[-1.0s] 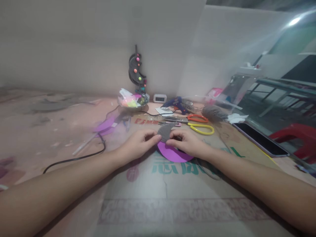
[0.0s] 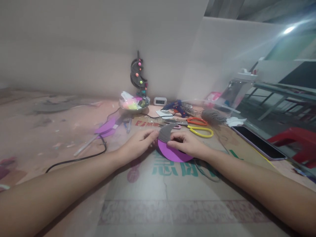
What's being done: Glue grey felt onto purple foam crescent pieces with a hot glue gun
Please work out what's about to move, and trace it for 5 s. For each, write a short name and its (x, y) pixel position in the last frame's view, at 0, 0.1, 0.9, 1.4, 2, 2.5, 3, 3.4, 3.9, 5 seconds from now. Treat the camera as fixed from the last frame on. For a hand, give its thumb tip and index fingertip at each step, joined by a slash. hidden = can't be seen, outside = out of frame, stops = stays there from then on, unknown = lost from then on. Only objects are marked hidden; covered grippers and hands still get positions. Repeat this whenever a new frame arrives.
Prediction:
purple foam crescent partly covered in grey: (167, 150) (167, 150) (166, 146) (165, 144) (170, 153) (161, 148) (163, 135) (163, 134) (164, 135) (158, 131)
blue hot glue gun: (175, 106) (175, 106) (175, 106) (175, 106) (175, 106) (175, 106) (175, 106) (175, 106) (174, 105) (190, 124)
grey yarn strand: (208, 175) (208, 175) (206, 175) (205, 172) (204, 173) (193, 177) stops
left hand: (160, 133)/(156, 144) (161, 135)/(154, 145) (158, 133)/(152, 141) (157, 131)/(151, 140) (163, 140)/(158, 144) (155, 132)/(155, 127) (156, 132)/(150, 116) (157, 132)/(156, 131) (158, 132)/(158, 132) (155, 129)/(153, 131)
right hand: (166, 144)/(175, 147) (167, 143)/(175, 148) (170, 138)/(172, 142) (172, 134)/(170, 138) (170, 143)/(171, 145) (178, 139)/(172, 133) (202, 158)/(195, 151) (194, 117)/(193, 114) (174, 111)/(177, 109) (186, 129)/(186, 132)

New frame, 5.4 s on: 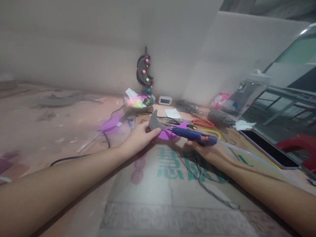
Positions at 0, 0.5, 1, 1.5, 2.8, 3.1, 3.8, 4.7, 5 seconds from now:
purple foam crescent partly covered in grey: (162, 133) (163, 134) (163, 135) (163, 135) (167, 134) (167, 135) (168, 134) (167, 136) (168, 141)
blue hot glue gun: (195, 136) (192, 137) (192, 138) (192, 137) (210, 113) (193, 103) (183, 107) stops
grey yarn strand: (199, 180) (199, 180) (199, 180) (199, 180) (199, 180) (199, 180) (199, 180) (195, 166) (198, 156)
right hand: (187, 141)/(190, 141) (185, 143)/(189, 142) (185, 142)/(189, 143) (185, 142)/(189, 142) (206, 115)/(200, 128) (190, 109)/(192, 110) (186, 113)/(189, 112) (184, 140)/(184, 142) (191, 129)/(192, 134)

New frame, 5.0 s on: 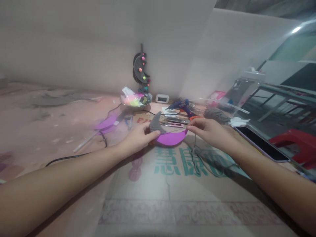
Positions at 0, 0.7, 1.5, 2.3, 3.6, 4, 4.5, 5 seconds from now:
purple foam crescent partly covered in grey: (165, 138) (170, 148) (173, 151) (170, 156) (170, 141) (174, 138) (177, 136) (179, 137)
grey yarn strand: (194, 153) (194, 148) (191, 139) (183, 152) (186, 155) (190, 155) (188, 157) (185, 158)
left hand: (161, 133)/(157, 136) (166, 141)/(161, 143) (167, 144)/(164, 145) (167, 144)/(161, 148) (166, 136)/(161, 140) (166, 139)/(163, 142) (166, 137)/(163, 140) (165, 138)/(159, 144)
right hand: (188, 127)/(188, 132) (188, 125)/(188, 128) (188, 126)/(182, 117) (174, 145)/(177, 148) (178, 137)/(181, 146) (182, 133)/(184, 143) (178, 137)/(181, 148) (177, 141)/(181, 151)

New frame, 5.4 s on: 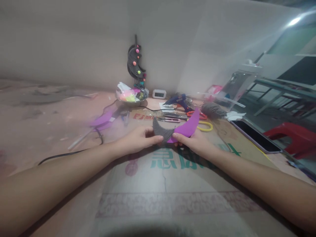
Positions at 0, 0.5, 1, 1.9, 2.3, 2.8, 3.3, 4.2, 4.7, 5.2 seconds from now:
purple foam crescent partly covered in grey: (176, 134) (175, 133) (174, 129) (170, 122) (170, 123) (170, 123) (170, 124) (171, 125) (171, 125) (171, 140)
grey yarn strand: (181, 152) (181, 151) (181, 150) (180, 149) (181, 149) (180, 148) (180, 149) (180, 149) (181, 148) (171, 138)
left hand: (164, 138)/(160, 143) (164, 139)/(160, 145) (163, 134)/(157, 140) (160, 126)/(154, 135) (160, 126)/(154, 136) (159, 126)/(154, 134) (160, 126)/(154, 135) (160, 127)/(154, 135) (161, 128)/(154, 136) (160, 129)/(157, 140)
right hand: (172, 135)/(176, 143) (173, 135)/(177, 143) (172, 135)/(176, 145) (172, 138)/(171, 135) (173, 135)/(175, 135) (172, 136)/(171, 137) (174, 139)/(174, 135) (173, 138)/(173, 134) (174, 130)/(176, 130) (175, 143)/(175, 145)

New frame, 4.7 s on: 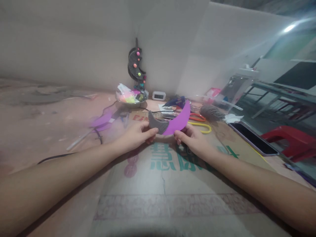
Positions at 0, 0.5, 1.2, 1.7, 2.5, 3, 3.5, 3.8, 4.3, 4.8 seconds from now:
purple foam crescent partly covered in grey: (171, 127) (170, 142) (164, 138) (166, 140) (168, 139) (168, 138) (171, 133) (174, 131) (165, 140) (161, 136)
grey yarn strand: (180, 150) (170, 140) (170, 140) (167, 152) (168, 150) (168, 148) (170, 145) (173, 142) (165, 150) (173, 136)
left hand: (160, 130)/(154, 137) (160, 130)/(157, 141) (158, 127)/(152, 134) (161, 131)/(155, 138) (164, 140)/(159, 144) (161, 137)/(159, 143) (149, 128)/(147, 132) (145, 120)/(143, 123) (159, 129)/(155, 138) (155, 124)/(150, 134)
right hand: (173, 132)/(175, 132) (174, 144)/(175, 147) (173, 138)/(172, 141) (169, 138)/(172, 145) (172, 135)/(175, 142) (172, 135)/(176, 141) (176, 129)/(178, 136) (178, 126)/(180, 133) (168, 138)/(169, 144) (181, 128)/(177, 121)

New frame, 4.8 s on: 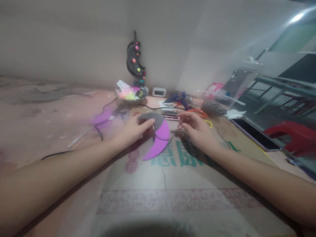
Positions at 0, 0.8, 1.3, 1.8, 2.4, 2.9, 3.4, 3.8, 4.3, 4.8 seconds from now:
blue hot glue gun: (177, 98) (177, 98) (177, 98) (177, 98) (182, 92) (196, 118) (188, 135) stops
grey yarn strand: (174, 132) (173, 154) stops
left hand: (155, 121)/(151, 130) (155, 122)/(150, 132) (156, 121)/(149, 132) (156, 122)/(150, 132) (156, 122)/(150, 131) (154, 121)/(154, 128) (155, 121)/(155, 127) (156, 122)/(155, 127) (155, 122)/(156, 126) (156, 122)/(157, 125)
right hand: (182, 124)/(178, 117) (188, 118)/(191, 111) (194, 108)/(194, 107) (185, 106)/(187, 102) (182, 101)/(182, 101) (187, 127)/(185, 127) (179, 141)/(185, 141) (177, 142)/(185, 142) (177, 141)/(187, 142) (177, 142)/(187, 143)

